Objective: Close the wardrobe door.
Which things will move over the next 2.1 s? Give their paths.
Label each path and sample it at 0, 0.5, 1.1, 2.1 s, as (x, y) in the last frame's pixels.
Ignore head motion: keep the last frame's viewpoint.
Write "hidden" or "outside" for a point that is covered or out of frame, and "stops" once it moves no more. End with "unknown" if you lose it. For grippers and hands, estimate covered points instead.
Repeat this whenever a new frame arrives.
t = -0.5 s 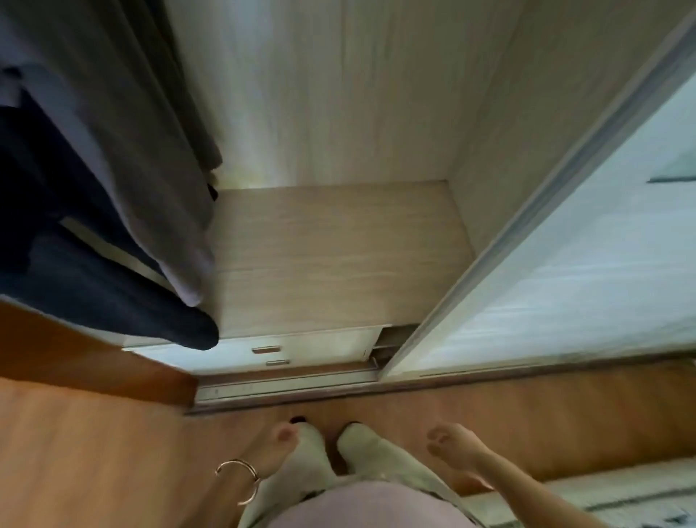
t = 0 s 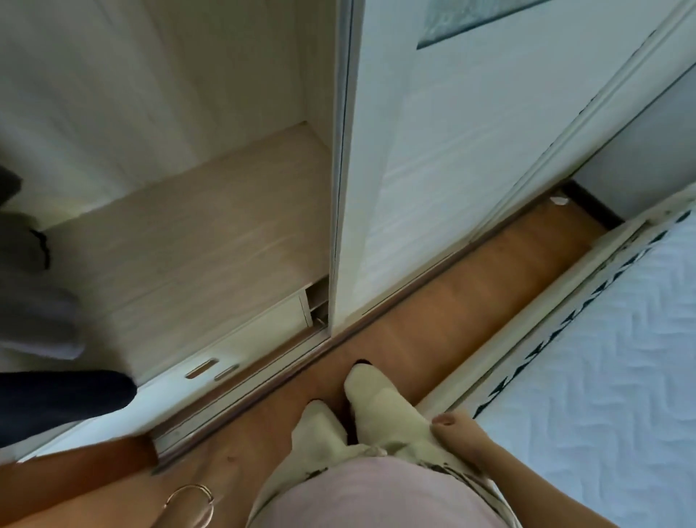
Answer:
sliding wardrobe door with patterned glass panel: (478, 103) (478, 103) (473, 79) (32, 254)

